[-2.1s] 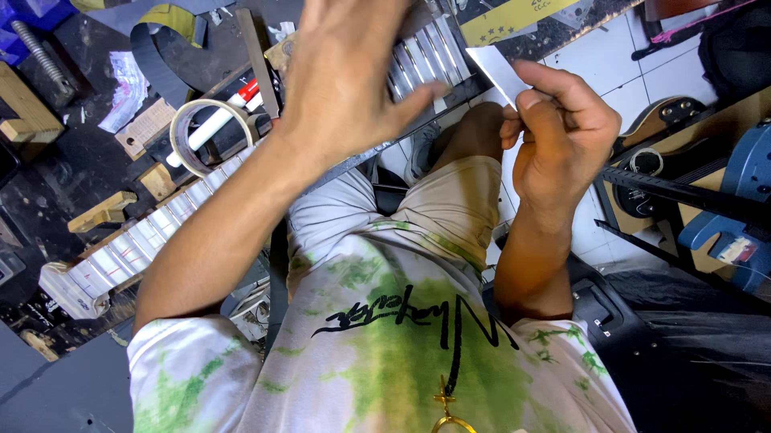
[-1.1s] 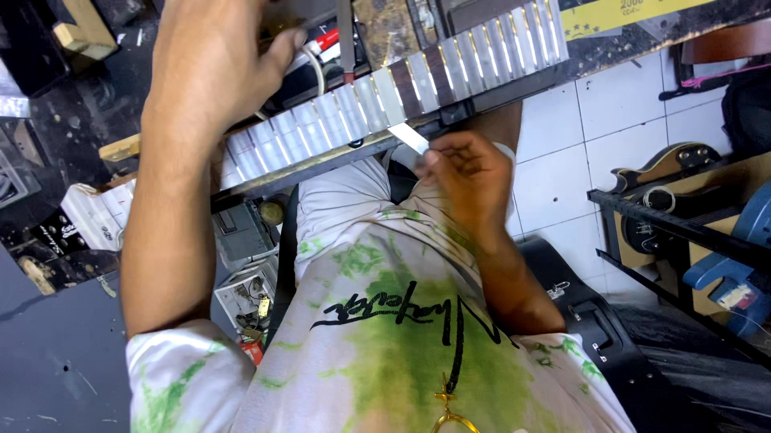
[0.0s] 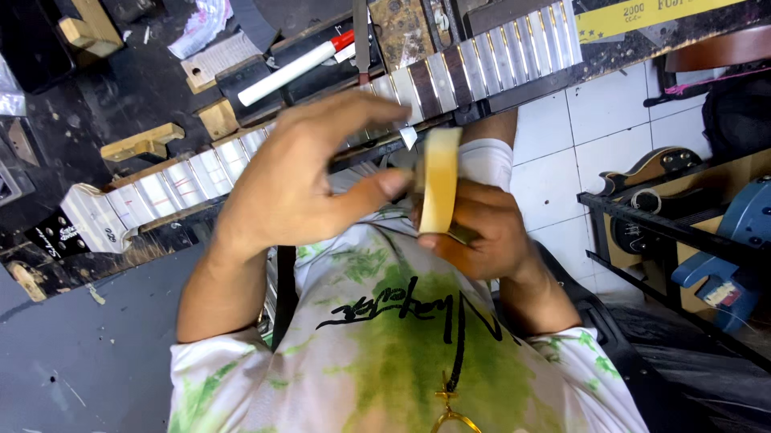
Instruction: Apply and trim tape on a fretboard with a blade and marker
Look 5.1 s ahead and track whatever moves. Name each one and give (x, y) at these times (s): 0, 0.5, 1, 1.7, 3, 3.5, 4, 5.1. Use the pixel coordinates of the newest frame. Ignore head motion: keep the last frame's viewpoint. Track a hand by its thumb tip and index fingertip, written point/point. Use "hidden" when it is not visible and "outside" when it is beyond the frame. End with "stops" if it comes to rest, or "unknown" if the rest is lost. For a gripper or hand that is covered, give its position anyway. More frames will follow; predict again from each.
roll of masking tape: (438, 183) (437, 194) (451, 204) (449, 191) (443, 190) (439, 188) (439, 188) (438, 194)
left hand: (398, 172)/(407, 108) (424, 141)/(410, 148) (412, 64)/(400, 77) (421, 39)/(390, 63) (419, 39)/(389, 63) (421, 41)/(387, 62) (408, 51)/(406, 32) (454, 220)/(447, 211)
right hand: (423, 235)/(419, 217) (429, 262)/(457, 237) (432, 241)/(451, 227) (454, 207)/(436, 229) (460, 204)/(438, 220) (454, 200)/(436, 216) (456, 197)/(437, 218) (466, 201)/(458, 190)

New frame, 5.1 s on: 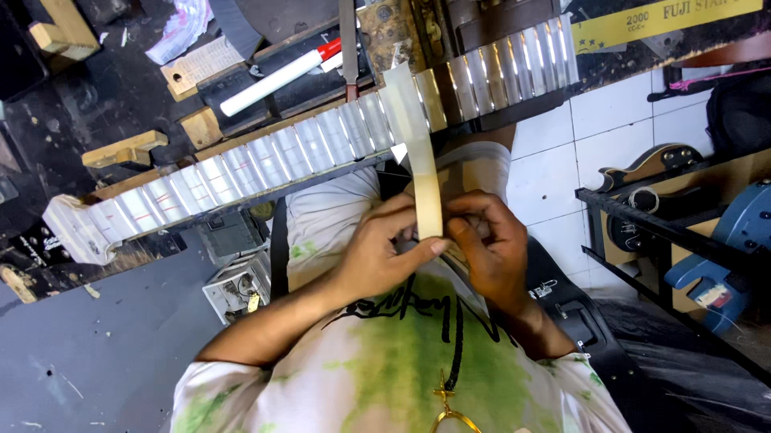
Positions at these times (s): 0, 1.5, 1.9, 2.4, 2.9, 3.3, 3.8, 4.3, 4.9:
roll of masking tape: (428, 214) (430, 204) (444, 193) (445, 203) (452, 197) (456, 220) (446, 211) (210, 55) (207, 49)
steel utility blade: (399, 153) (477, 199) (492, 173) (453, 130) hidden hidden hidden hidden hidden
left hand: (443, 243)/(437, 231) (440, 241)/(431, 257) (453, 225)/(413, 253) (451, 223)/(424, 247) (458, 230)/(425, 244) (461, 261)/(434, 266) (440, 265)/(439, 255) (219, 140)/(225, 111) (244, 116)/(217, 97)
right hand: (457, 219)/(450, 207) (456, 202)/(452, 180) (516, 165)/(518, 160) (488, 137)/(463, 135) (440, 158)/(426, 143) (445, 159)/(430, 155) (523, 183)/(506, 182) (477, 119)/(468, 122) (496, 95)/(488, 86)

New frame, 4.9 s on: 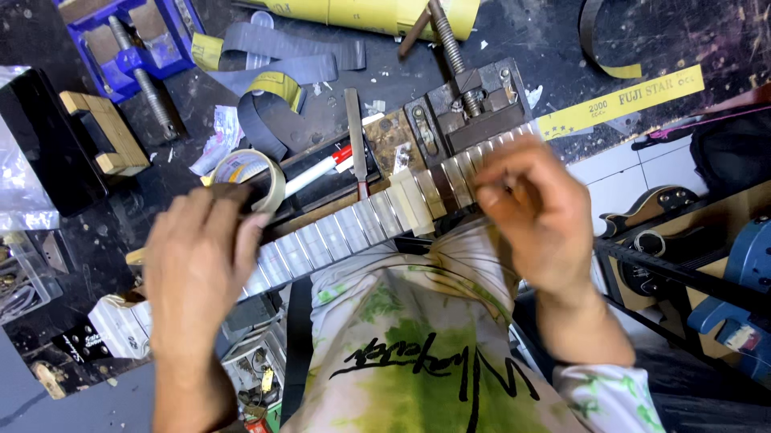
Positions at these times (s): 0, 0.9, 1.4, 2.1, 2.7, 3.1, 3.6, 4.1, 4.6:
steel utility blade: hidden (422, 202) (411, 196) (446, 249) (436, 242) (436, 255) hidden hidden hidden
left hand: (271, 218)/(248, 203) (388, 172)/(385, 190) (391, 166)/(387, 183) (406, 231)/(409, 207) (407, 228)/(400, 213) (409, 229)/(406, 230) (335, 118)/(345, 125) (392, 173)/(396, 171) (385, 171)/(386, 168)
right hand: (480, 191)/(472, 188) (435, 223)/(431, 203) (426, 216)/(412, 205) (469, 271)/(461, 254) (460, 259)/(445, 241) (458, 274)/(438, 256) (433, 259)/(433, 238) (406, 246)/(404, 233) (426, 238)/(427, 230)

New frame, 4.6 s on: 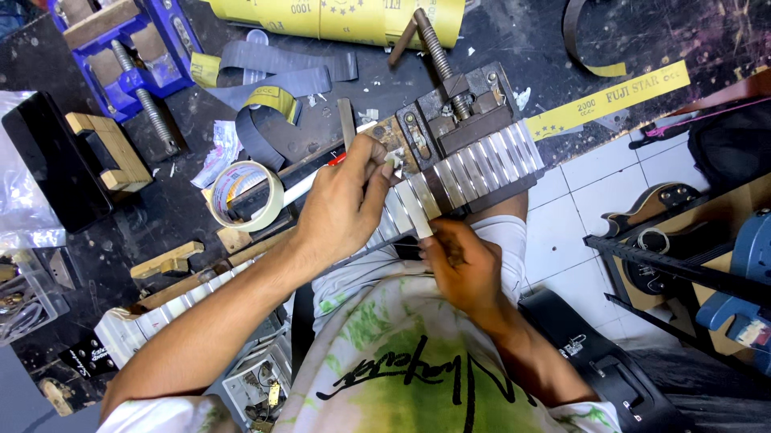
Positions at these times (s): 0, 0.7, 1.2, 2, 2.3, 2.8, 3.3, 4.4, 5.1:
narrow strip of masking tape: (414, 212) (408, 168) (453, 223) (452, 179) (457, 201) (459, 206) (449, 187) (454, 199) (347, 237)
left hand: (383, 172)/(383, 170) (392, 175)/(402, 175) (429, 223)/(441, 233) (438, 161)/(442, 150) (448, 181)/(452, 172) (448, 184)/(454, 179) (436, 156)/(442, 149) (442, 162)/(452, 155) (329, 202)/(337, 192)
right hand: (426, 239)/(427, 230) (420, 245)/(419, 244) (455, 223)/(462, 194) (465, 217)/(473, 205) (450, 212)/(461, 195) (446, 212)/(454, 207) (455, 211)/(446, 216) (460, 222)/(453, 227) (380, 249)/(373, 259)

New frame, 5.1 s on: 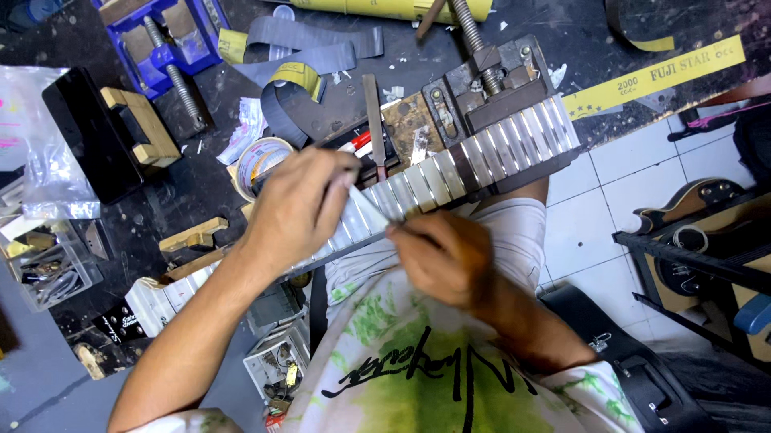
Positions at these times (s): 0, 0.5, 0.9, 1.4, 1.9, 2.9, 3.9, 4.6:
roll of masking tape: (263, 167) (263, 167) (263, 167) (272, 173) (372, 214) (451, 278) (498, 259) (496, 251)
narrow strip of masking tape: (367, 209) (507, 44) (481, 53) stops
left hand: (350, 176)/(359, 166) (489, 39)/(485, 25) (474, 47)/(453, 36) (268, 165)/(271, 138) (326, 185)/(335, 183) (418, 215)/(419, 220) (454, 128)/(439, 136) (457, 129)/(442, 126)
right hand: (401, 225)/(393, 235) (447, 220)/(441, 220) (457, 223)/(453, 222) (461, 213)/(457, 216) (415, 294)/(428, 235) (476, 303)/(468, 291) (499, 281)/(500, 285) (505, 277)/(501, 285)

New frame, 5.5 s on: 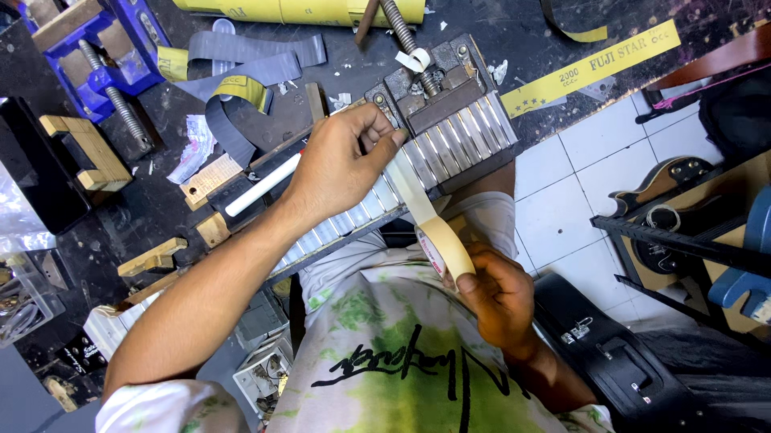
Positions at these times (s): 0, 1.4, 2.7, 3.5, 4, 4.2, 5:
roll of masking tape: (445, 251) (449, 248) (417, 241) (450, 256) (418, 304) (353, 305) (280, 230)
steel utility blade: hidden (391, 227) (434, 222) hidden hidden hidden hidden
left hand: (397, 137)/(390, 146) (386, 251)/(396, 244) (420, 267)/(417, 270) (466, 274)/(435, 302) (433, 343)/(434, 340) (382, 344)/(393, 330) (366, 253)/(360, 245)
right hand: (460, 279)/(456, 287) (457, 267)/(458, 268) (469, 209)/(452, 222) (436, 209)/(428, 220) (475, 187)/(465, 191) (439, 158)/(429, 158) (438, 199)/(435, 207)

